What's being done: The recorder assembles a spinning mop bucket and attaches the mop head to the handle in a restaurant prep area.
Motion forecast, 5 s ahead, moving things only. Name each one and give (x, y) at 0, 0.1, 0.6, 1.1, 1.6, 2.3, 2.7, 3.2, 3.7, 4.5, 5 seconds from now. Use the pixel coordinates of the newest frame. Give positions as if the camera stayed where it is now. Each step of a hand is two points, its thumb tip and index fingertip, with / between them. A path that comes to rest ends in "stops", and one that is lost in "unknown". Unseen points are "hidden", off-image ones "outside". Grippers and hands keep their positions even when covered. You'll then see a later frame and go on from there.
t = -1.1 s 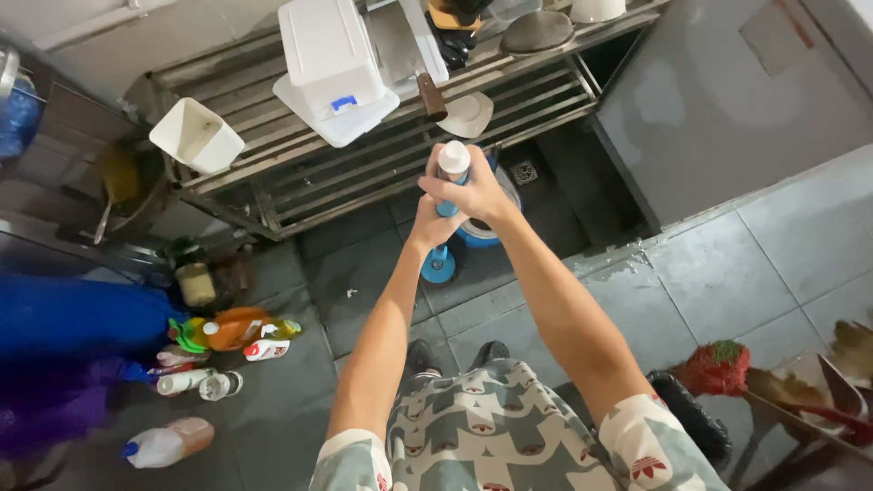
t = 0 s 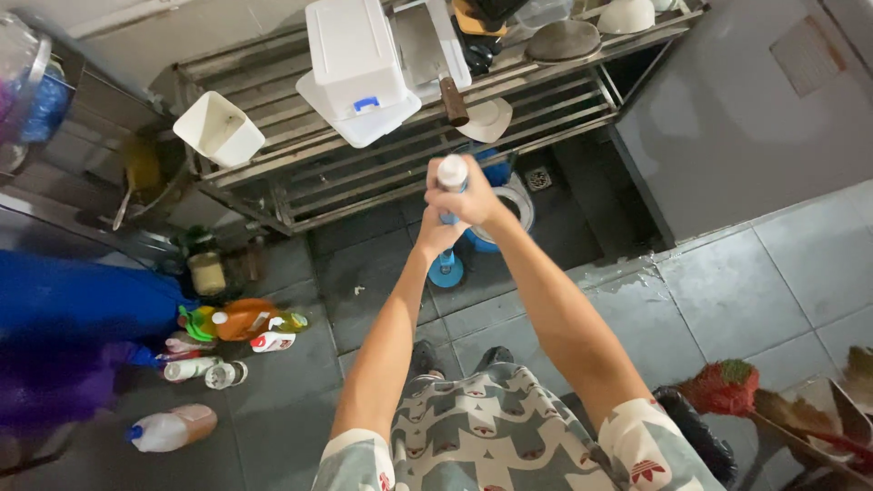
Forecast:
mop with steel pole, blue grip and round blue head: (449, 218) (447, 224) (451, 230) (450, 227) (457, 231) (474, 214) (469, 231) (440, 210) (452, 207) (445, 194) (445, 156)
left hand: (473, 219)/(464, 196) (468, 219)/(460, 194) (473, 225)/(465, 199) (471, 227)/(468, 206) (478, 227)/(478, 209) (498, 214)/(494, 202) (486, 223)/(485, 209) (458, 209)/(453, 193) (460, 215)/(455, 214) (448, 204)/(446, 200) (449, 182)/(444, 187)
right hand: (427, 202)/(435, 198) (425, 209)/(434, 204) (433, 216)/(438, 209) (436, 213)/(441, 208) (446, 216)/(450, 209) (464, 193)/(471, 189) (458, 212)/(463, 207) (426, 196)/(428, 184) (437, 213)/(452, 213) (452, 219)/(454, 213) (428, 183)/(430, 175)

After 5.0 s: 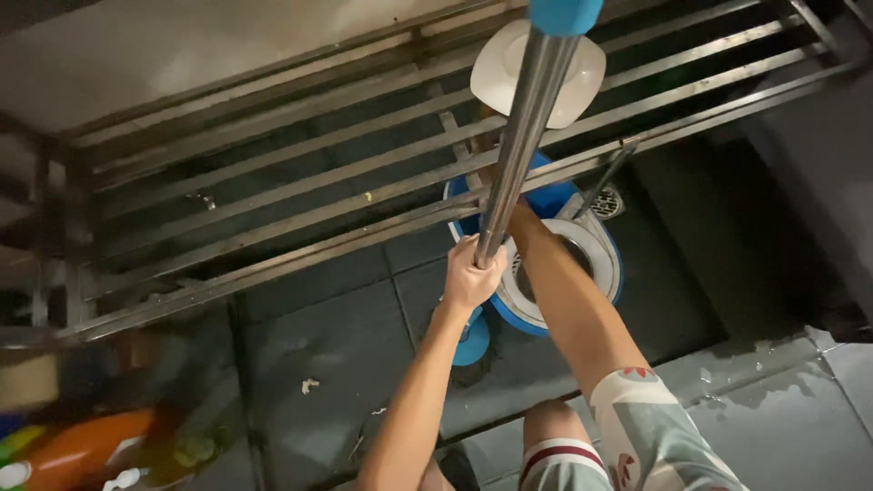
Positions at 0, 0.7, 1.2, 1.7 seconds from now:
mop with steel pole, blue grip and round blue head: (501, 205) (493, 225) (494, 280) (465, 344)
blue spin mop bucket with white wringer: (535, 243) (535, 243) (499, 263) (513, 299)
left hand: (501, 248)/(494, 253) (498, 262)/(492, 266) (508, 317)/(489, 333) (517, 337)/(510, 354)
right hand: (460, 218)/(464, 206) (472, 257)/(478, 242) (528, 352)/(519, 324) (537, 405)/(532, 377)

